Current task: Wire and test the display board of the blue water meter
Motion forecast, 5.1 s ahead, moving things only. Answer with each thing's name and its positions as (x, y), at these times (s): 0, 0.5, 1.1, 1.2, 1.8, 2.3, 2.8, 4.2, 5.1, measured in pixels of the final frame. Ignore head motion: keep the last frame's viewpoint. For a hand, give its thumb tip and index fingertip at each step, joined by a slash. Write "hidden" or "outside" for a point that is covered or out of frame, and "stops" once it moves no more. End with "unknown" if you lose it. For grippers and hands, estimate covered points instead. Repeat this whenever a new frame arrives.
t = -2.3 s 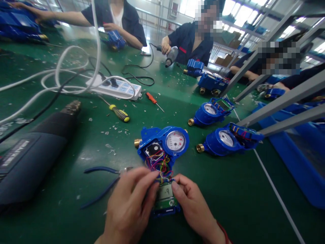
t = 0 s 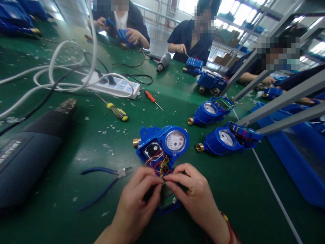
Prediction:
right hand: (170, 182)/(165, 179) (171, 179)/(166, 179) (170, 180)/(167, 182) (170, 180)/(168, 182) (187, 167)/(185, 175) (173, 177)/(170, 177) (173, 175)/(170, 178) (175, 173)/(169, 178) (183, 165)/(179, 181)

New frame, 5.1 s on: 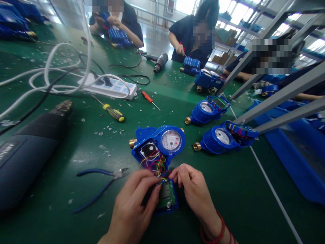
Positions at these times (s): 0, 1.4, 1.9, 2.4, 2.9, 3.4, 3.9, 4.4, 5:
left hand: (156, 188)/(159, 183) (157, 181)/(160, 179) (156, 180)/(159, 179) (153, 190)/(161, 183) (157, 181)/(159, 180) (156, 183)/(158, 190) (159, 186)/(156, 196) (162, 181)/(161, 190) (162, 186)/(159, 194)
right hand: (178, 165)/(175, 181) (167, 180)/(169, 174) (167, 184)/(174, 173) (169, 183)/(174, 176) (168, 185)/(171, 180) (168, 186)/(167, 189) (167, 187)/(166, 192) (168, 187)/(168, 191) (168, 185)/(168, 189)

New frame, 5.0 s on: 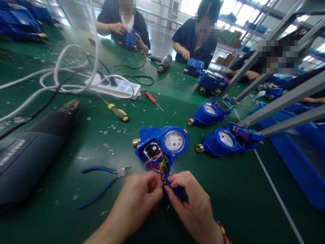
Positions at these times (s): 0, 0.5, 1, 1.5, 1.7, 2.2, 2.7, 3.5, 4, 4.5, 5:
LCD display board in blue holder: (170, 192) (171, 192) (171, 192) (172, 191) (171, 190) (171, 189) (161, 197) (156, 197) (156, 194) (156, 198) (156, 198)
left hand: (164, 186)/(161, 194) (164, 182)/(161, 190) (163, 184)/(163, 191) (160, 180)/(161, 185) (152, 179)/(151, 183) (131, 185)/(129, 176) (152, 192)/(155, 187) (145, 185)/(151, 177) (147, 186)/(149, 180) (146, 179)/(146, 181) (144, 175)/(143, 180)
right hand: (170, 186)/(171, 189) (172, 186)/(174, 188) (172, 186)/(174, 187) (172, 186)/(174, 187) (172, 186)/(175, 185) (175, 179)/(172, 178) (172, 174)/(170, 182) (162, 185)/(163, 183) (166, 183)/(164, 183) (161, 186)/(163, 182) (167, 178)/(165, 185)

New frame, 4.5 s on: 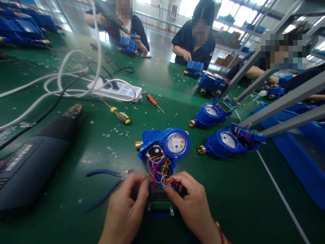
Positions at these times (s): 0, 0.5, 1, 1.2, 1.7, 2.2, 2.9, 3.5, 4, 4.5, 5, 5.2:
left hand: (150, 181)/(149, 183) (148, 178)/(147, 183) (157, 179)/(152, 189) (157, 180)/(154, 188) (155, 180)/(150, 180) (163, 185)/(167, 186) (158, 193)/(165, 183) (161, 190)/(167, 193) (162, 188)/(162, 196) (138, 170)/(134, 158) (154, 189)/(161, 185) (153, 191)/(160, 187)
right hand: (165, 188)/(167, 184) (170, 180)/(168, 187) (173, 177)/(170, 186) (176, 175)/(169, 181) (175, 176)/(173, 182) (176, 181)/(169, 186) (171, 189)/(167, 192) (172, 188)/(168, 191) (171, 188)/(167, 191) (172, 186)/(169, 189) (175, 178)/(173, 186) (176, 175)/(172, 183)

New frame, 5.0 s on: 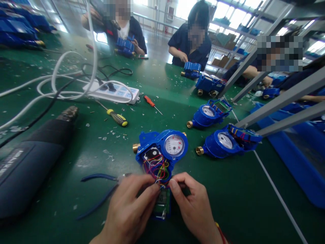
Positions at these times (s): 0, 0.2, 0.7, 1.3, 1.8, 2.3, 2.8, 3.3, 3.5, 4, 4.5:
LCD display board in blue holder: (161, 203) (161, 202) (160, 201) (159, 199) (163, 178) (162, 150) (165, 154) (172, 154) (177, 153) (175, 153) (168, 153)
open blue water meter with colored wires: (162, 151) (162, 151) (162, 151) (162, 151) (163, 141) (165, 119) stops
left hand: (151, 193)/(158, 188) (150, 195)/(158, 190) (148, 194)/(155, 187) (140, 201)/(137, 181) (162, 186)/(157, 164) (162, 157)/(159, 144) (162, 164)/(158, 151) (145, 139)/(144, 137) (170, 172)/(172, 166) (139, 132)/(138, 126) (147, 143)/(150, 140)
right hand: (172, 181)/(171, 190) (174, 178)/(170, 186) (190, 168)/(184, 188) (170, 191)/(168, 183) (175, 168)/(178, 163) (173, 146)/(174, 144) (171, 151)/(173, 148) (181, 146)/(178, 144) (184, 145)/(182, 143) (184, 145)/(181, 143) (178, 149)/(176, 145)

